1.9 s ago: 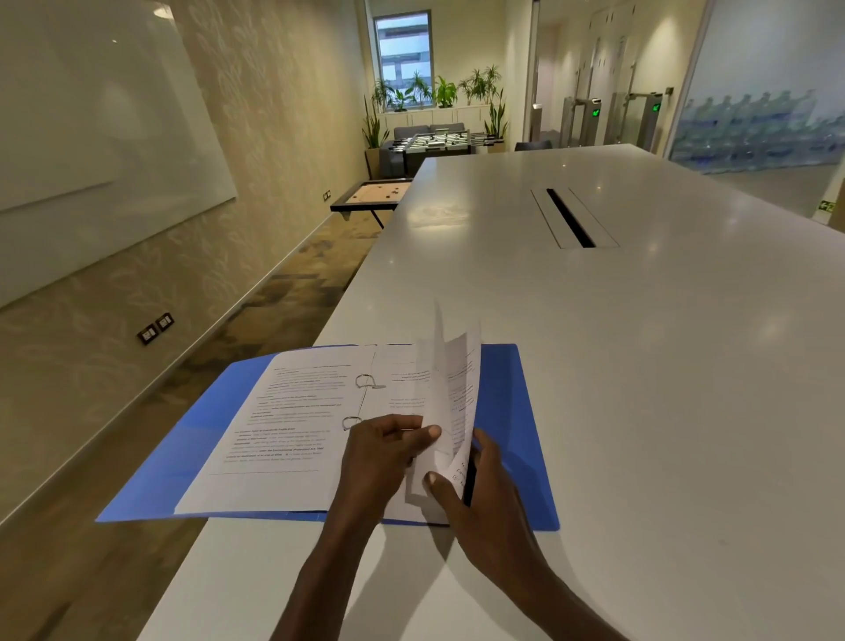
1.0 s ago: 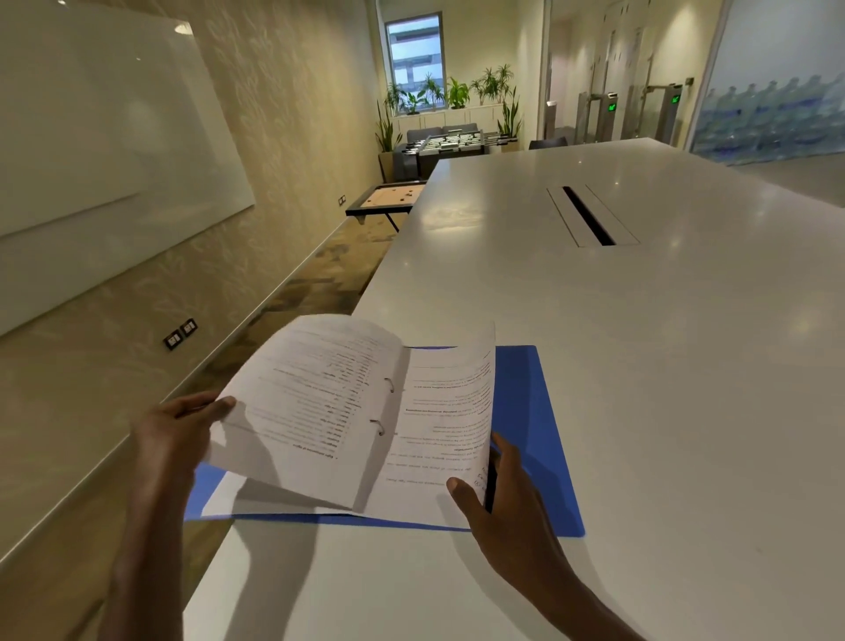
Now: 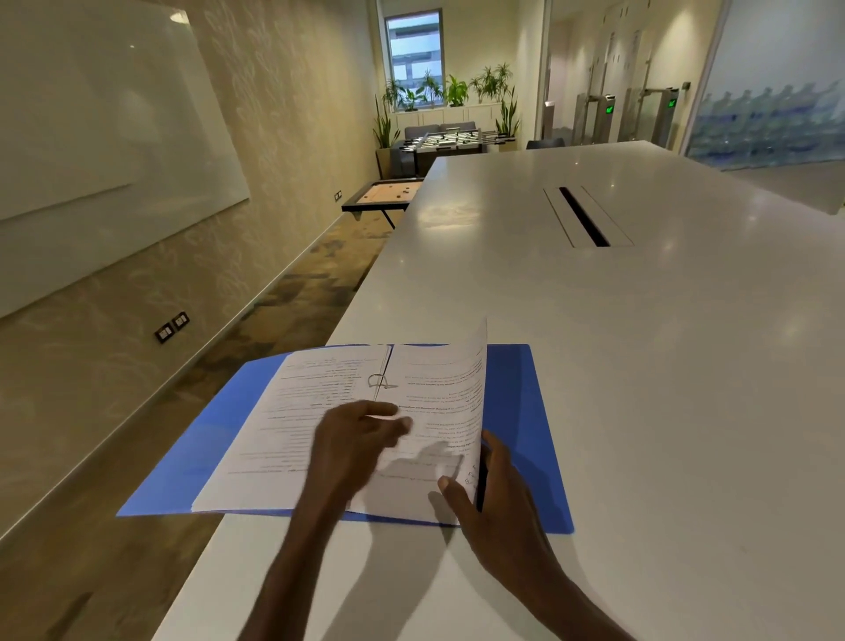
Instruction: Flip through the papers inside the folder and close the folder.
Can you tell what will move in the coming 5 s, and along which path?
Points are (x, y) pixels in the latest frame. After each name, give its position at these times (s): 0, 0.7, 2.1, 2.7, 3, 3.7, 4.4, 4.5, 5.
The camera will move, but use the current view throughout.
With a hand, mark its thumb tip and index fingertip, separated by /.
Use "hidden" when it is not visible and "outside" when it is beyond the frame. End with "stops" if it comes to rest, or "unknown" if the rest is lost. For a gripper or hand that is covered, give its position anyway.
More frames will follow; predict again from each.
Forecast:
stack of printed white papers: (367, 428) (367, 425) (363, 423) (365, 429) (368, 425) (368, 424) (349, 410) (334, 404) (302, 428)
left hand: (411, 421)/(401, 413) (469, 465)/(459, 456) (204, 422)/(197, 421) (281, 414)/(267, 414) (434, 422)/(421, 414) (474, 475)/(458, 467) (339, 375)/(337, 376) (298, 375)/(297, 374) (224, 444)/(212, 447)
right hand: (438, 476)/(469, 435) (445, 471)/(469, 431) (437, 476)/(473, 424) (435, 477)/(473, 425) (429, 477)/(471, 423) (431, 480)/(465, 431) (423, 498)/(478, 424) (423, 498)/(476, 424) (434, 483)/(472, 434)

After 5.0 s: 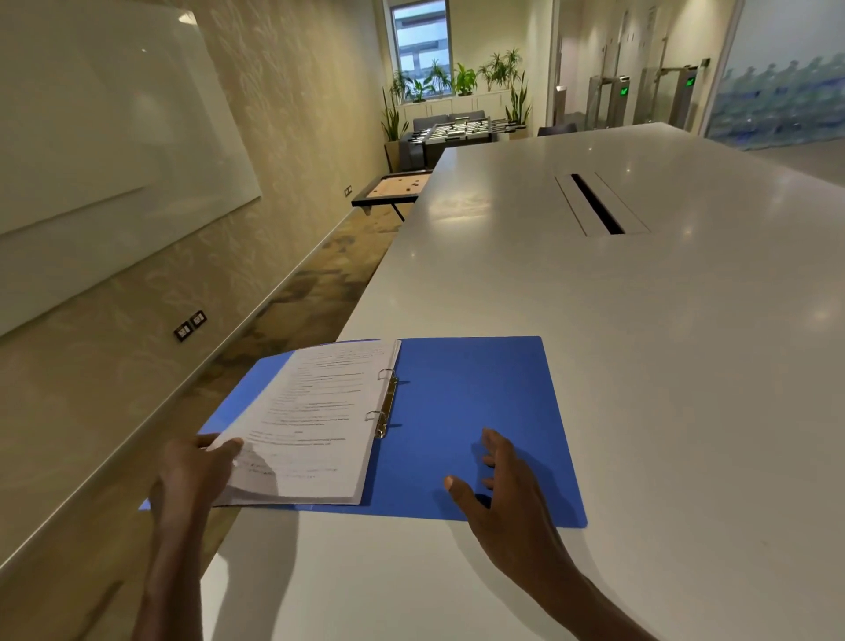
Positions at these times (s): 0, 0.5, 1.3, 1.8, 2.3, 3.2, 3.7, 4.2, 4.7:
stack of printed white papers: (314, 423) (324, 420) (327, 421) (327, 407) (336, 366) (463, 407) (459, 415) (460, 418) (461, 423)
left hand: (238, 439)/(227, 442) (303, 426)/(235, 436) (313, 442)/(263, 445) (298, 424)/(295, 429) (327, 390)/(327, 367) (500, 446)/(474, 428) (386, 377)/(389, 386) (396, 390)/(395, 405) (394, 394)/(393, 406)
right hand: (445, 477)/(482, 428) (450, 475)/(481, 427) (450, 477)/(479, 427) (450, 479)/(481, 427) (451, 481)/(482, 426) (501, 422)/(514, 415) (514, 451)/(530, 422) (506, 446)/(516, 433) (512, 455)/(526, 429)

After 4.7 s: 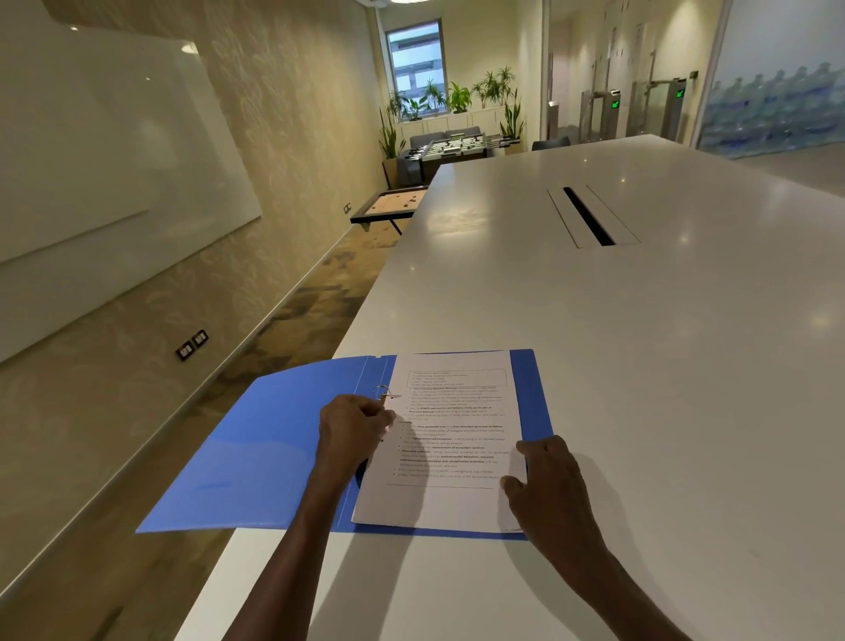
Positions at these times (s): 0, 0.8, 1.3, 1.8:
blue ring binder folder: (359, 443) (343, 449) (274, 505) (392, 504)
stack of printed white papers: (445, 439) (436, 471) stops
left hand: (387, 410)/(386, 423) (157, 541)/(91, 483) (117, 394)/(163, 388) (380, 408)/(390, 448)
right hand: (503, 469)/(517, 443) (484, 477)/(512, 451) (488, 466)/(515, 452) (562, 406)/(538, 435)

